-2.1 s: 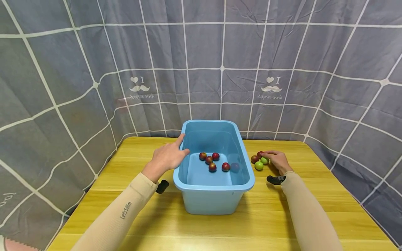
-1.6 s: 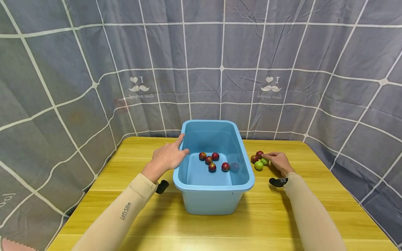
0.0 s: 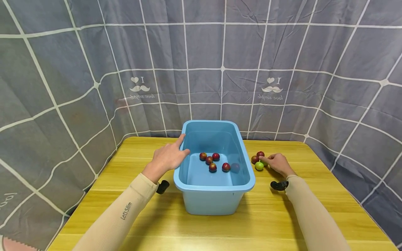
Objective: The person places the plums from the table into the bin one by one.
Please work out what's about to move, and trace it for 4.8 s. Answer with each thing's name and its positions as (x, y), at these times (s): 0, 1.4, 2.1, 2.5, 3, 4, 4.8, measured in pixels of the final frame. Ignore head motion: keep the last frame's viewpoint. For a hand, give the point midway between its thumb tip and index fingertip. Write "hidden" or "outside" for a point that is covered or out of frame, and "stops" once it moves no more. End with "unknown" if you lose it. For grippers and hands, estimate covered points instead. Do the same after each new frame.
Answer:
green plum: (265, 162) (265, 142) (256, 132) (247, 130) (233, 131) (215, 140) (217, 161)
right hand: (264, 162) (260, 144) (250, 135) (241, 133) (227, 134) (211, 144) (212, 147)

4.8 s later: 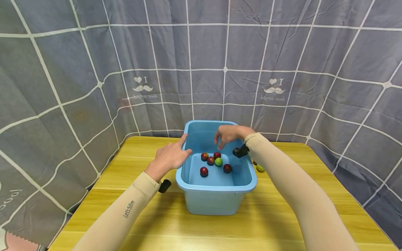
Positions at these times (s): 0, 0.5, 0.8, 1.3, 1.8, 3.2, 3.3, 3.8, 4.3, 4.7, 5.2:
right hand: (215, 148) (221, 139) (231, 134) (247, 133) (256, 138) (260, 153) (261, 154) (261, 154) stops

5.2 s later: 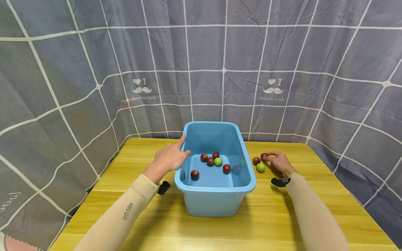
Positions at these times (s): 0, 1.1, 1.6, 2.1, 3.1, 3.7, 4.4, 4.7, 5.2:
red plum: (264, 157) (268, 151) (265, 146) (262, 142) (243, 137) (231, 141) (218, 143) (214, 146) (211, 150)
right hand: (263, 156) (266, 152) (264, 147) (260, 142) (242, 138) (229, 142) (215, 144) (211, 146) (208, 152)

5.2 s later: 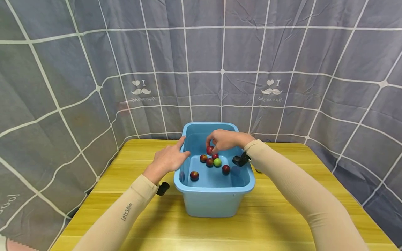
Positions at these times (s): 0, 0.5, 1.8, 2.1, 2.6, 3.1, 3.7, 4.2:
red plum: (210, 150) (201, 169) stops
right hand: (207, 152) (211, 147) (249, 141) (254, 144) (258, 150) (261, 158) (260, 163) (259, 164)

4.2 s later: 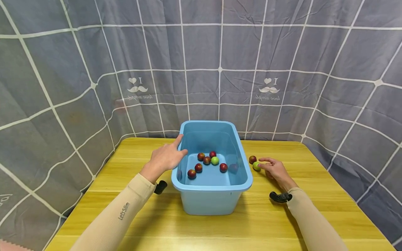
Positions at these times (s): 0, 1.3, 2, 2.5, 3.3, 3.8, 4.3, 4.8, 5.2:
green plum: (256, 166) (256, 166) (257, 166) (260, 164) (260, 154) (260, 148) (255, 144) (246, 141) (240, 139)
right hand: (257, 163) (256, 165) (257, 165) (260, 164) (259, 154) (259, 148) (255, 144) (245, 141) (237, 139)

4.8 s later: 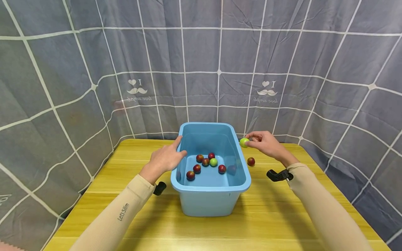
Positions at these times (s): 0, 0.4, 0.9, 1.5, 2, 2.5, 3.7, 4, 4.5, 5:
green plum: (244, 142) (238, 140) (225, 142) (212, 145) (208, 151) (207, 158) (210, 178) stops
right hand: (243, 142) (236, 140) (222, 143) (210, 147) (206, 155) (205, 160) (213, 149) (221, 143) (235, 138) (245, 135)

